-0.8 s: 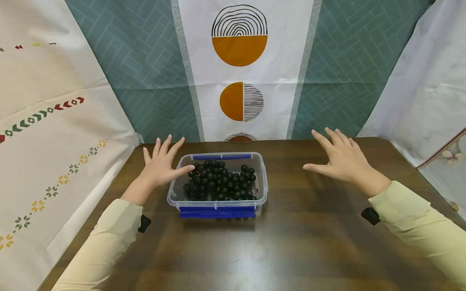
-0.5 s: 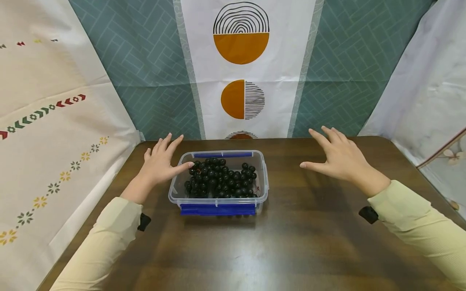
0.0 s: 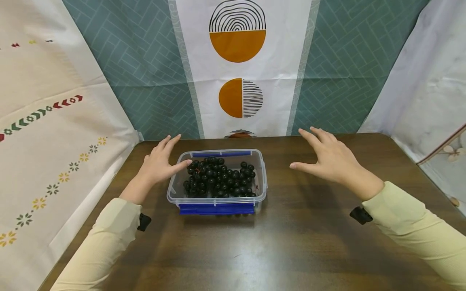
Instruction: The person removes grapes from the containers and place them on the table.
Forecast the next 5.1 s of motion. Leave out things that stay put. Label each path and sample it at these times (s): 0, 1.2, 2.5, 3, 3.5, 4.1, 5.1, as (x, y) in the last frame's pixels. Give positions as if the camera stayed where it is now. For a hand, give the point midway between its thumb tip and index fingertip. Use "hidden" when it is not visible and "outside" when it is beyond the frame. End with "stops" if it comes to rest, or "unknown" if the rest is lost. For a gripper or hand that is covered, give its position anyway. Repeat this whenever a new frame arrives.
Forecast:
left hand: (183, 147) (176, 150) (176, 159) (177, 161) stops
right hand: (294, 148) (273, 152) (248, 146) (240, 148) (236, 153) (229, 158) (224, 166)

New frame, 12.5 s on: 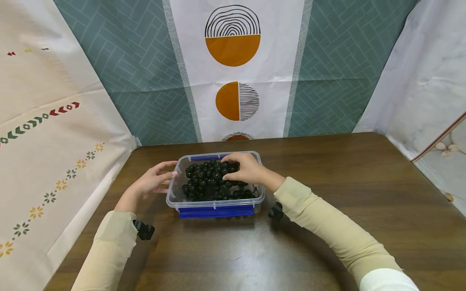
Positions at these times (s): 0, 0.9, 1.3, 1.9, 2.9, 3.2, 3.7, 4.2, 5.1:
bunch of dark grapes: (232, 171) (235, 165) (237, 162) (243, 151) (259, 144) (268, 144) (282, 148) (290, 153) (290, 159)
right hand: (219, 170) (225, 162) (228, 157) (237, 146) (255, 136) (265, 137) (279, 139) (286, 147) (286, 155)

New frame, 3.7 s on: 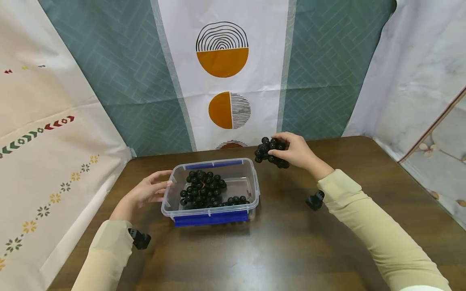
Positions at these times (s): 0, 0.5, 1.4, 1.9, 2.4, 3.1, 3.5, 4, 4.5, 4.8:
bunch of dark grapes: (272, 153) (281, 158) (281, 164) (277, 168) (273, 171) (273, 174) stops
right hand: (269, 145) (277, 152) (277, 159) (272, 164) (267, 170) (267, 175) (268, 176) (270, 176) (270, 173) (269, 171)

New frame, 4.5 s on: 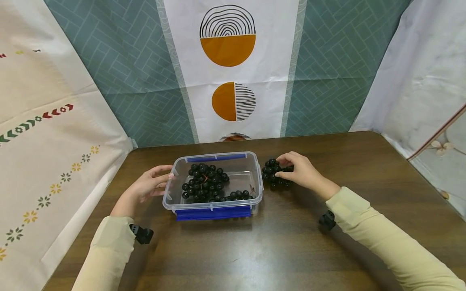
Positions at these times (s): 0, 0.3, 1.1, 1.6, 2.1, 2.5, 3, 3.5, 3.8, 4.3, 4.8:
right hand: (275, 168) (274, 167) (263, 170) (257, 172) (247, 177) (243, 179) (235, 186) (232, 191) (230, 194) (228, 197) (228, 200)

